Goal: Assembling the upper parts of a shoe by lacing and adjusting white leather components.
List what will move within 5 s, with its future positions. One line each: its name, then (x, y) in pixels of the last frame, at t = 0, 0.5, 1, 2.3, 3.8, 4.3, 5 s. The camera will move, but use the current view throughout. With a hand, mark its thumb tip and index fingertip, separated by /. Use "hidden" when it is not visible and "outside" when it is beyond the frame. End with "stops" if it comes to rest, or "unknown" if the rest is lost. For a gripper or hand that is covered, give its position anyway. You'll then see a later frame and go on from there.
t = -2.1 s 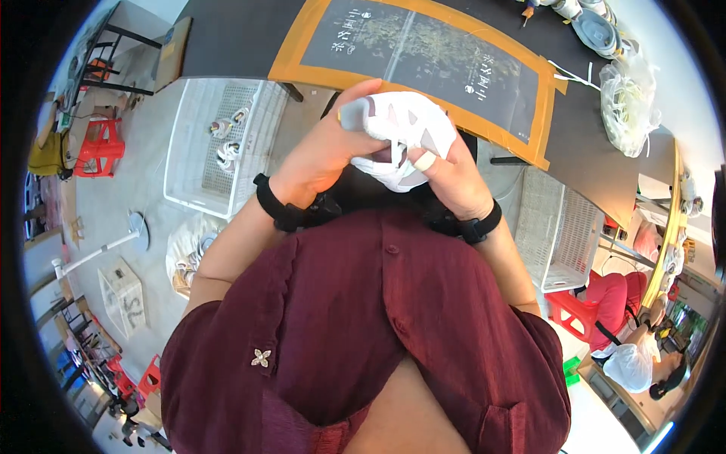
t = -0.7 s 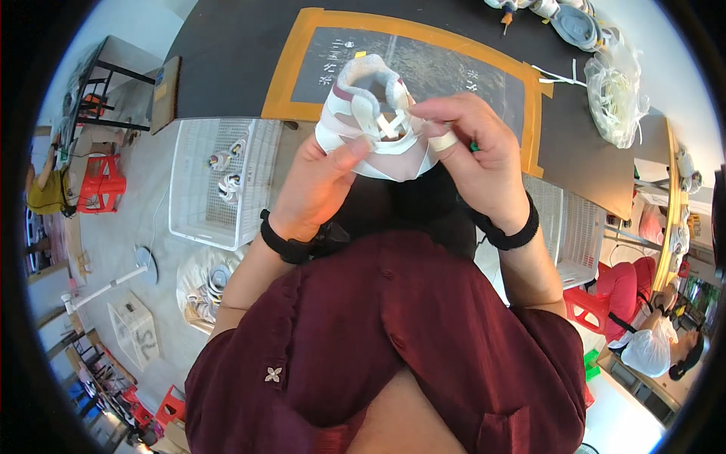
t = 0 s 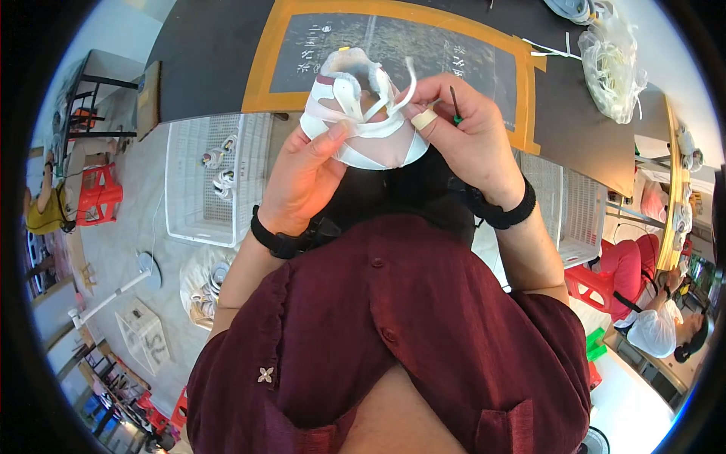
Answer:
white and mauve shoe upper: (361, 113) (362, 117) (354, 119) (361, 114) (374, 44) stops
green-handled lacing awl: (456, 112) (434, 122) (461, 109) (434, 106) (407, 65) (406, 61) (418, 53)
white shoelace: (388, 107) (398, 116) (390, 114) (382, 122) (402, 68) (399, 66) (404, 58)
left hand: (337, 125)/(344, 89) (344, 125)/(357, 96) (337, 125)/(347, 96) (347, 127)/(353, 96) (391, 61)/(388, 41) (383, 55)/(379, 35) (388, 49)/(386, 36)
right hand: (411, 112)/(405, 102) (406, 130)/(389, 116) (426, 126)/(400, 111) (393, 119)/(393, 114) (420, 83)/(420, 75) (419, 71)/(408, 58) (421, 62)/(420, 51)

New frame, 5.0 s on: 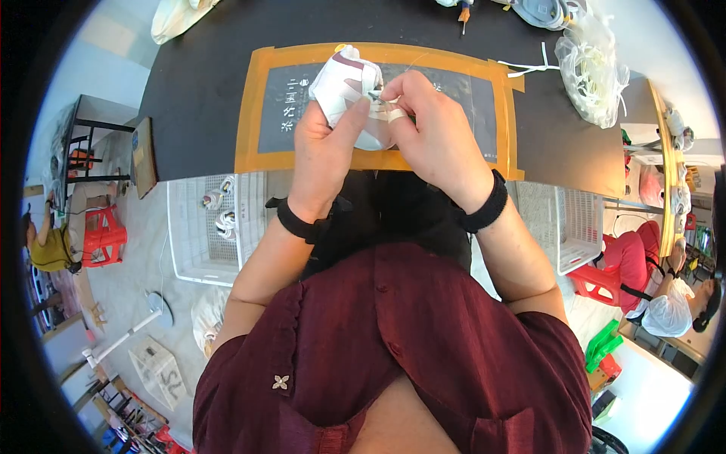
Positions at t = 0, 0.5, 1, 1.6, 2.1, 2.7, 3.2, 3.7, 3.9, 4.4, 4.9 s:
white and mauve shoe upper: (351, 93) (340, 89) (345, 90) (355, 94) (358, 102) (358, 119) (355, 121) (357, 124) (352, 121) (365, 108) (373, 131)
green-handled lacing awl: (392, 102) hidden hidden hidden (450, 60) (401, 92) (405, 91) (399, 99) (404, 93) (468, 87) hidden
white shoelace: (380, 109) (361, 97) hidden hidden (371, 111) (371, 122) (370, 124) (373, 127) (366, 123) (371, 126) (377, 130)
left hand: (363, 102)/(360, 87) (350, 102)/(343, 83) (352, 103)/(354, 93) (360, 104)/(358, 94) (346, 106)/(352, 80) (350, 105)/(351, 87) (345, 105)/(347, 87) (350, 107)/(353, 91) (339, 105)/(345, 86) (361, 114)/(361, 96) (350, 103)/(358, 82)
right hand: (397, 111)/(395, 100) (366, 98)/(371, 90) (367, 95)/(365, 91) (367, 97)/(367, 101) (411, 66)/(400, 55) (374, 107)/(369, 102) (378, 104)/(364, 91) (376, 113)/(365, 105) (373, 105)/(366, 98) (438, 81)/(433, 72) (417, 139)/(388, 133)

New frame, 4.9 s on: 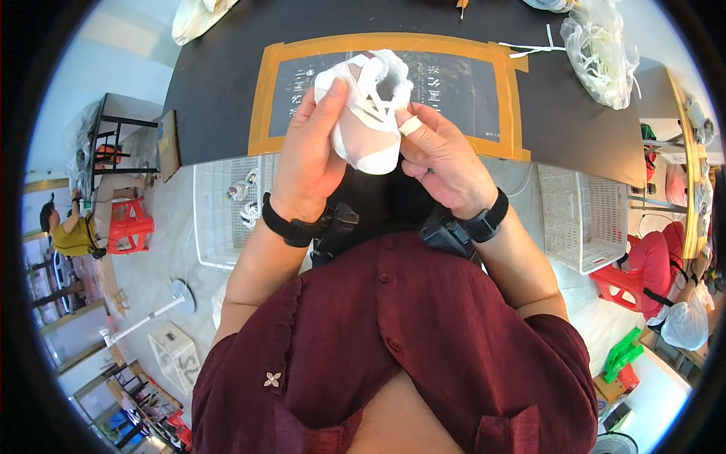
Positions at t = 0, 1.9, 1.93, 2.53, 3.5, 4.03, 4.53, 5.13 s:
white and mauve shoe upper: (366, 110) (374, 144) (374, 144) (375, 144) (376, 143) (374, 141) (354, 116) (382, 99)
green-handled lacing awl: hidden (420, 128) (419, 128) (414, 127) (407, 132) (406, 128) (473, 118) (397, 128)
white shoelace: (370, 109) (387, 156) (387, 156) (387, 152) (386, 154) (384, 149) (372, 120) (373, 116)
left hand: (341, 84)/(352, 67) (364, 136)/(368, 113) (367, 137)/(370, 113) (369, 135)/(373, 115) (363, 140)/(369, 115) (358, 134)/(367, 114) (320, 119)/(325, 115) (359, 131)/(368, 98)
right hand: (406, 114)/(385, 113) (398, 149)/(392, 145) (396, 150)/(389, 145) (391, 150)/(380, 139) (391, 149)/(382, 139) (391, 146)/(382, 132) (435, 108)/(430, 91) (408, 135)/(404, 123)

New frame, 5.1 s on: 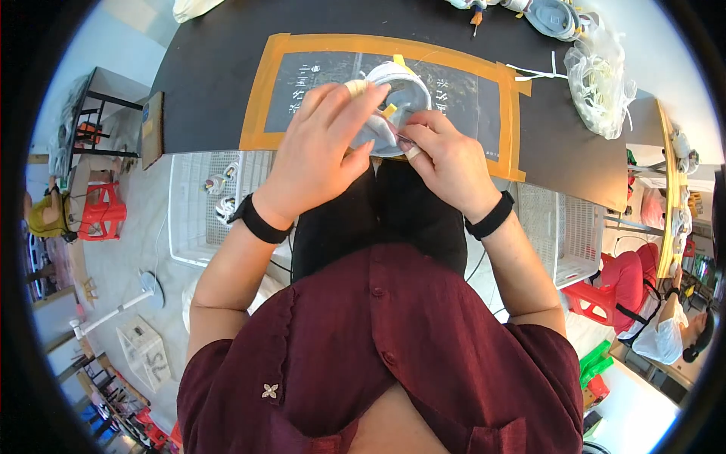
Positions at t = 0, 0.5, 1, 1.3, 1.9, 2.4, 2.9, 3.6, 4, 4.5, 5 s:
white and mauve shoe upper: (392, 107) (385, 110) (385, 118) (381, 121) (380, 114) (380, 118) (383, 117) (380, 116) (379, 113) stops
green-handled lacing awl: (402, 137) (389, 149) hidden hidden hidden hidden hidden hidden hidden hidden hidden
left hand: (366, 137)/(382, 104) (354, 167)/(363, 150) (376, 106)/(388, 98) (386, 98)/(384, 92) (372, 96)/(367, 95) (383, 91)/(383, 87) (399, 96)/(405, 86) (394, 99)/(399, 90) (385, 94)/(389, 90) (388, 96)/(390, 91) (382, 97)/(389, 87)
right hand: (411, 146)/(409, 134) (392, 157)/(393, 143) (394, 162)/(389, 144) (394, 162)/(388, 144) (384, 154)/(391, 129) (366, 154)/(395, 118) (385, 153)/(396, 120) (388, 151)/(393, 120) (387, 152)/(395, 122) (389, 151)/(397, 123) (390, 149)/(392, 120)

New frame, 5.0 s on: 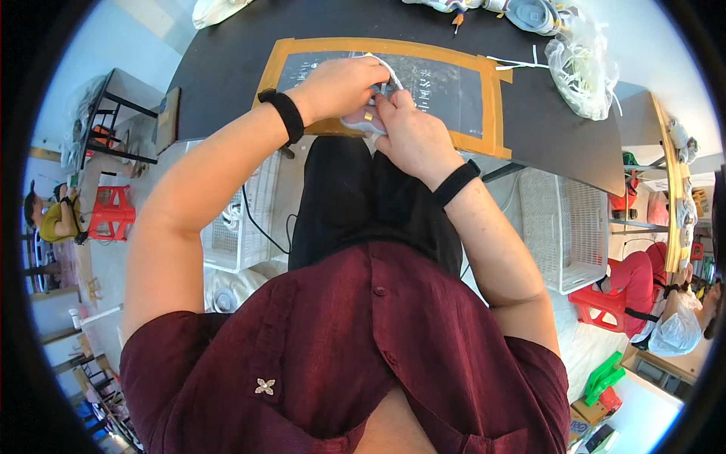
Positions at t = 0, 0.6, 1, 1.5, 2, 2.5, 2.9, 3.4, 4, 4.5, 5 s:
left hand: (373, 89)/(379, 81) (379, 91)/(383, 82) (380, 90)/(385, 82) (374, 85)/(378, 79) (365, 112)/(383, 99) (369, 110)/(385, 97) (367, 115)/(385, 100) (368, 114)/(387, 97) (367, 114)/(379, 98) (371, 111)/(382, 98) (365, 83)/(376, 76)
right hand: (381, 135)/(383, 109) (386, 139)/(383, 107) (387, 141)/(384, 106) (374, 136)/(385, 97) (398, 111)/(399, 102) (400, 103)/(397, 95) (394, 110)/(401, 95) (404, 93)/(404, 86) (392, 107)/(396, 92) (403, 86)/(403, 82) (378, 125)/(381, 118)

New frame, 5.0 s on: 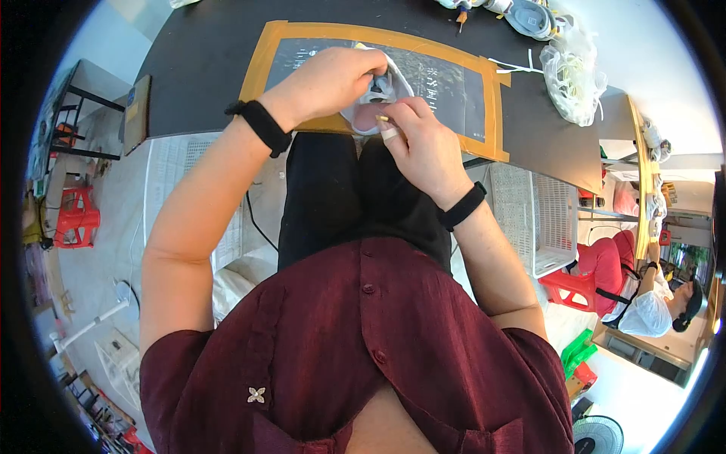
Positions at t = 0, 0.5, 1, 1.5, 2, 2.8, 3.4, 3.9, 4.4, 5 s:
white and mauve shoe upper: (374, 95) (373, 96) (371, 97) (369, 96) (367, 93) (368, 89) (361, 84) (365, 83) stops
left hand: (368, 76)/(380, 70) (382, 81)/(385, 76) (382, 72)/(385, 67) (380, 73)/(382, 67) (379, 70)/(374, 67) (374, 57)/(373, 58) (377, 64)/(369, 66) (382, 72)/(367, 72) (379, 71)/(371, 64) (373, 61)/(368, 62)
right hand: (385, 124)/(387, 116) (377, 118)/(386, 107) (358, 128)/(390, 89) (365, 129)/(383, 97) (366, 126)/(384, 94) (367, 126)/(380, 88) (367, 121)/(378, 90) (357, 124)/(375, 94) (357, 124)/(375, 95) (360, 122)/(377, 84)

